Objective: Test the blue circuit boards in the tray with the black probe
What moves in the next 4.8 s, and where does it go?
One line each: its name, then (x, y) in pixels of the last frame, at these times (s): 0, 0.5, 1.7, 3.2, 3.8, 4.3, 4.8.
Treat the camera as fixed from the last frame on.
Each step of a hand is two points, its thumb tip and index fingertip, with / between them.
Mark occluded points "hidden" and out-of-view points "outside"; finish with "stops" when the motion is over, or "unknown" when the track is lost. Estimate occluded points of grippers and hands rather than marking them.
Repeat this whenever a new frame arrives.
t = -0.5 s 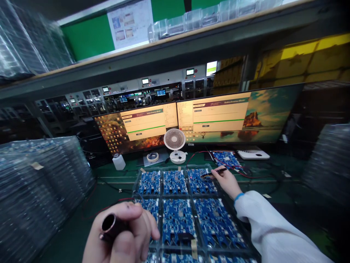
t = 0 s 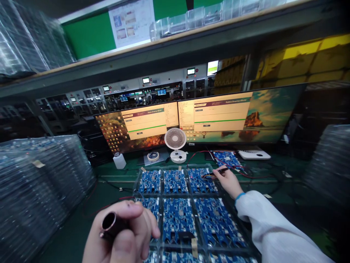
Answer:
black marker pen: (218, 172) (221, 161) (159, 203) (214, 190) outside hidden (315, 234)
black marker cap: hidden (43, 262) outside (142, 206) outside outside (275, 206)
right hand: (213, 169)/(214, 170) (213, 156)/(212, 159) (154, 203)/(157, 204) (203, 188)/(208, 187) outside unknown

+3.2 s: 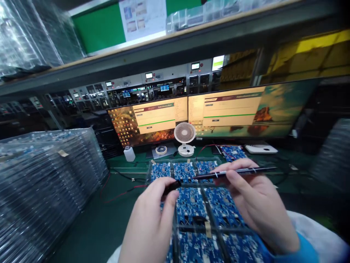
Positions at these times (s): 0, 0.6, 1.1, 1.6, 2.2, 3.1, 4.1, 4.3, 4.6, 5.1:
black marker pen: (238, 172) outside hidden (323, 216) (302, 216) (289, 214) stops
black marker cap: (172, 187) (270, 230) outside (285, 193) (283, 193) (271, 193) (271, 193) (269, 194) stops
yellow test cable: (233, 174) (233, 174) (233, 174) (233, 174) (233, 174) (234, 175) (208, 164) (207, 164) (208, 164) (211, 166)
left hand: (177, 193)/(178, 185) (269, 235)/(273, 244) outside (269, 215)/(267, 203) (197, 164)/(199, 160) (205, 163)/(206, 162) (182, 169)/(185, 169) (183, 170)/(185, 169) (184, 172)/(186, 170) (185, 173)/(187, 171)
right hand: (229, 170)/(230, 172) outside/(342, 235) unknown

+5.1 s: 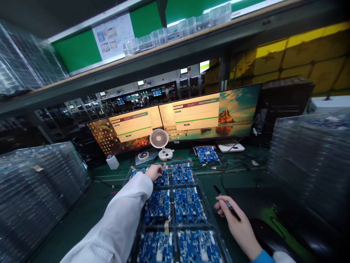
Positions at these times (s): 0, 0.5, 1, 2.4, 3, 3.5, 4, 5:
red and black power cable: hidden hidden (164, 155) (174, 151) stops
left hand: (160, 176)/(162, 174) (157, 169)/(164, 164) (153, 163)/(157, 161) (166, 167)/(169, 164) (118, 183)/(122, 184) (123, 194)/(123, 186) (123, 192)/(125, 189) (128, 198)/(130, 198)

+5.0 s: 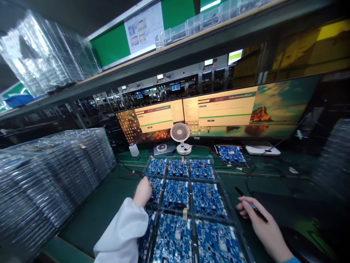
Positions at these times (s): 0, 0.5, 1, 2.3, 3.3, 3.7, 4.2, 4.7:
black marker pen: (254, 208) (254, 208) (253, 208) hidden (233, 209) stops
black marker cap: (240, 192) (239, 192) (239, 193) hidden (226, 193) (225, 192) stops
red and black power cable: (133, 175) (150, 168) (154, 169) (157, 175) (157, 177) (147, 174) (143, 174) (142, 173)
left hand: (149, 182)/(150, 182) (170, 172)/(168, 171) (174, 175)/(175, 175) (176, 193)/(178, 190) (176, 193)/(177, 193) (167, 180)/(168, 176) (163, 177)/(164, 175) (164, 177)/(165, 175)

